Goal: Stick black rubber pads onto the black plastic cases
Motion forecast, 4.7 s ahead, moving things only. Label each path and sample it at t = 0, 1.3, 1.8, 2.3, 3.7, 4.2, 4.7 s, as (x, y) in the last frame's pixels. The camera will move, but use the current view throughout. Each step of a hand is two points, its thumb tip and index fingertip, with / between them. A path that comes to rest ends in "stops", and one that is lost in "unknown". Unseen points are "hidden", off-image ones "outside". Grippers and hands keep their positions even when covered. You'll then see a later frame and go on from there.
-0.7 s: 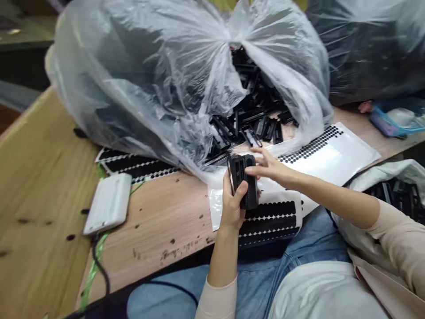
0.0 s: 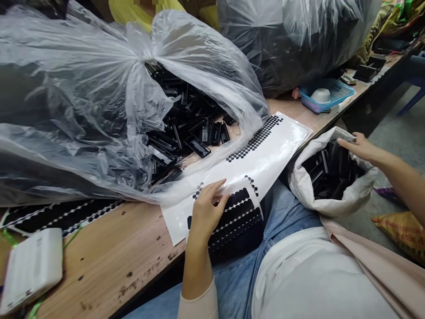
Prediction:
white woven sack: (330, 175) (345, 175) (344, 173) (344, 170) hidden (309, 191) (309, 191)
sheet of oblong black rubber pads: (231, 217) (231, 214) (231, 216) (232, 218) (229, 215) (225, 219) (208, 216)
left hand: (229, 193)/(226, 181) (223, 194)/(218, 194) (223, 196)/(218, 194) (224, 195)/(218, 194) (222, 195)/(218, 193) (225, 198)/(221, 197) (192, 218)/(177, 196)

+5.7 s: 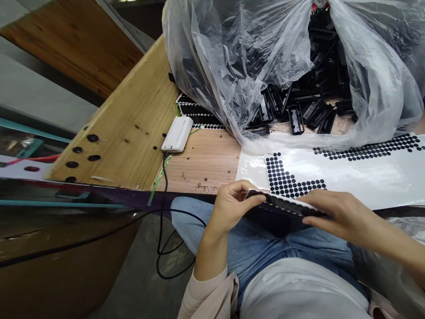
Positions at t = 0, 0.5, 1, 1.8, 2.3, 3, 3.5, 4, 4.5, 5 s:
sheet of oblong black rubber pads: (286, 206) (285, 194) (285, 197) (279, 197) stops
black plastic case: (296, 120) (296, 120) (296, 120) (285, 170) (266, 162) (268, 161) (276, 164) (278, 165) stops
left hand: (270, 199)/(255, 201) (258, 169)/(248, 169) (304, 201)/(296, 207) (270, 167)/(289, 162) (254, 154)/(267, 166) (256, 154)/(269, 165) (263, 157)/(274, 161) (266, 158)/(278, 162) (266, 159)/(280, 155) (271, 161)/(279, 163)
right hand: (304, 218)/(294, 211) (301, 191)/(292, 179) (292, 151)/(296, 149) (290, 166)/(278, 181) (281, 156)/(281, 160) (281, 157)/(280, 160) (274, 155)/(284, 162) (265, 160)/(275, 165) (265, 161)/(275, 165) (283, 157)/(284, 154)

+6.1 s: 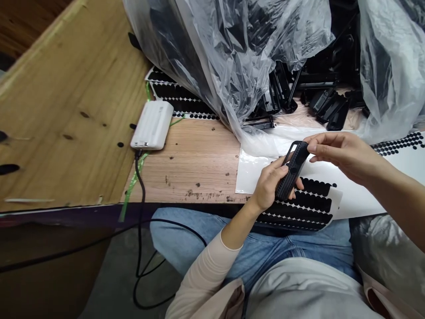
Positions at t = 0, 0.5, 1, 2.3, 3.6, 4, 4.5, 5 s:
black plastic case: (291, 170) (291, 170) (291, 171) (291, 172) (255, 151) (254, 153) (254, 155) (266, 155)
black plastic case: hidden hidden hidden hidden (265, 159) (264, 161) (265, 160) (279, 164)
left hand: (288, 165)/(300, 159) (289, 165)/(300, 158) (289, 165)/(300, 156) (290, 165)/(299, 158) (271, 155)/(275, 141) (256, 152)/(270, 157) (259, 152)/(274, 158) (273, 154)/(282, 159)
right hand: (305, 150)/(307, 152) (303, 148)/(305, 151) (301, 150)/(305, 151) (299, 156)/(300, 137) (297, 161)/(297, 162) (281, 156)/(283, 163) (282, 161)/(288, 164) (279, 166)/(286, 166)

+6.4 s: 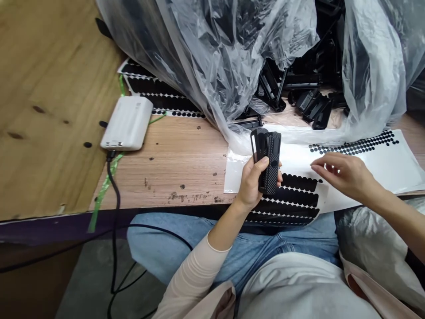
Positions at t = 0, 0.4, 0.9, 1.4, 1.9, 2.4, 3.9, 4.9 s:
black plastic case: (259, 151) (263, 150) (266, 154) (265, 154) (266, 155) (266, 154) (257, 151) (247, 152)
black plastic case: (271, 163) (274, 164) (275, 169) (275, 169) (275, 169) (275, 169) (264, 154) (254, 154)
black plastic case: hidden hidden hidden hidden hidden hidden (275, 166) (265, 160)
left hand: (270, 155)/(275, 161) (273, 155)/(277, 161) (273, 158)/(276, 158) (273, 159)/(276, 157) (273, 159)/(276, 157) (274, 159)/(276, 158) (263, 157)/(268, 150) (265, 159)/(262, 149)
right hand: (311, 167)/(310, 171) (325, 190)/(325, 193) (283, 145)/(288, 149) (284, 146)/(289, 149) (283, 148)/(288, 149) (286, 149)/(288, 149) (289, 163)/(273, 152) (276, 160)/(282, 161)

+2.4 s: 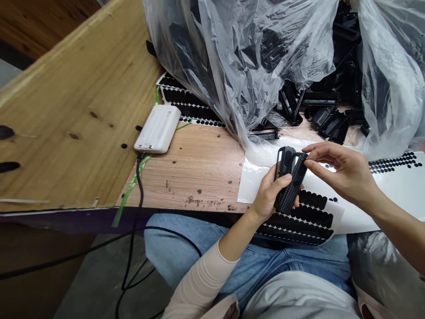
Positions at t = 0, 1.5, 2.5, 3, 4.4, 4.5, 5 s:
black plastic case: (284, 167) (275, 163) (265, 163) (264, 163) (264, 162) (264, 162) (268, 159)
black plastic case: (292, 183) (282, 167) (272, 165) (272, 164) (273, 161) (273, 160) (276, 159)
black plastic case: hidden (294, 180) (283, 173) stops
left hand: (293, 173)/(292, 171) (284, 170)/(285, 163) (284, 172)/(279, 161) (284, 171)/(277, 159) (278, 165)/(277, 157) (278, 165)/(277, 160) (279, 161)/(282, 161)
right hand: (305, 164)/(307, 164) (310, 180)/(295, 167) (297, 175)/(301, 176) (286, 175)/(293, 175) (289, 197)/(293, 176) (298, 187)/(300, 181) (331, 213)/(328, 216)

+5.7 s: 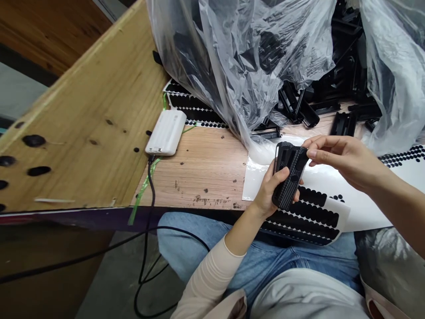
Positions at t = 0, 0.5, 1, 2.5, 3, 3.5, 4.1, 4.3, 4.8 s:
black plastic case: (280, 162) (279, 163) (279, 163) (269, 162) (266, 161) (267, 161) (268, 161) (268, 160) (263, 158)
black plastic case: (286, 165) (285, 165) (285, 165) (278, 162) (276, 160) (274, 160) (276, 160) (275, 158) (268, 157)
black plastic case: (292, 179) (291, 180) (291, 180) (287, 169) (286, 165) (285, 162) (286, 167) (285, 159) (273, 161)
black plastic case: hidden hidden hidden (314, 127) hidden hidden (307, 208) (293, 170) (279, 169)
left hand: (289, 166)/(290, 162) (289, 165)/(291, 163) (290, 166)/(290, 164) (290, 170)/(288, 160) (286, 167)/(284, 154) (281, 169)/(283, 162) (283, 171)/(286, 161) (283, 169)/(284, 155) (269, 160)/(280, 163)
right hand: (305, 155)/(308, 160) (303, 158)/(307, 160) (304, 156)/(306, 159) (323, 128)/(325, 122) unknown

